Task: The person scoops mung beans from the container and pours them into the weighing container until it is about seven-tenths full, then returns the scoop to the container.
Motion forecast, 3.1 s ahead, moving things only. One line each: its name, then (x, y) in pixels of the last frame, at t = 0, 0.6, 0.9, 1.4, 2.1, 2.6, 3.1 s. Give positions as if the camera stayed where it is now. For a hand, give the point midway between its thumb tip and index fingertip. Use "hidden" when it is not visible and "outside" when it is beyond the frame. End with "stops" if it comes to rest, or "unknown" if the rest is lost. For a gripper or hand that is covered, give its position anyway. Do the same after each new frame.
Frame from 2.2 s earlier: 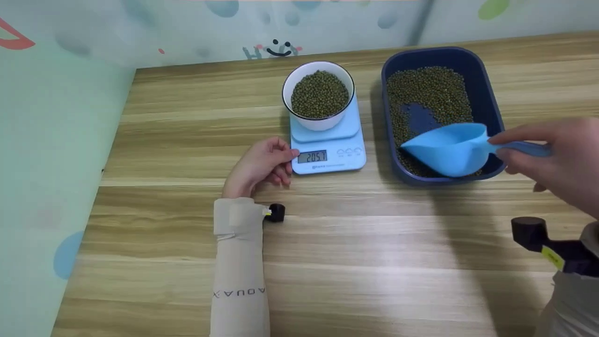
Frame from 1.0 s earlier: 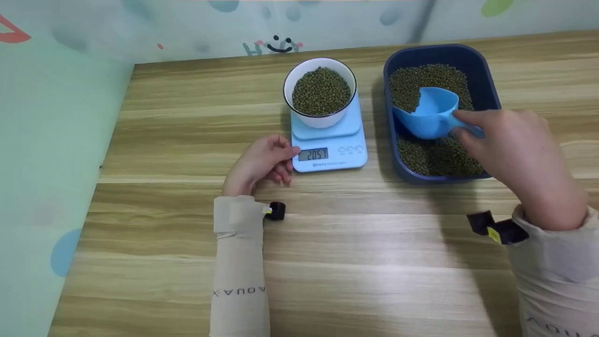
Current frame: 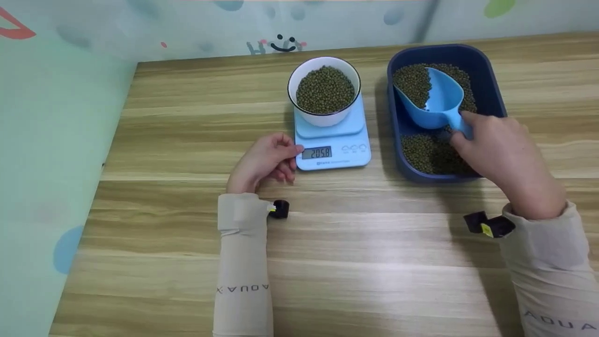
light blue plastic scoop: (434, 100) (433, 100) (433, 100) (446, 90) (468, 77) (459, 64) (392, 66)
right hand: (458, 127) (451, 126) (456, 131) (474, 124) (495, 108) (486, 101) (425, 97)

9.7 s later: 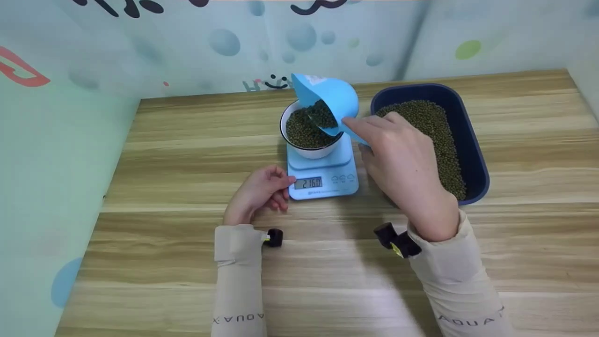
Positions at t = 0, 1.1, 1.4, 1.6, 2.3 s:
light blue plastic scoop: (329, 106) (338, 95) (337, 94) (334, 94) (326, 97)

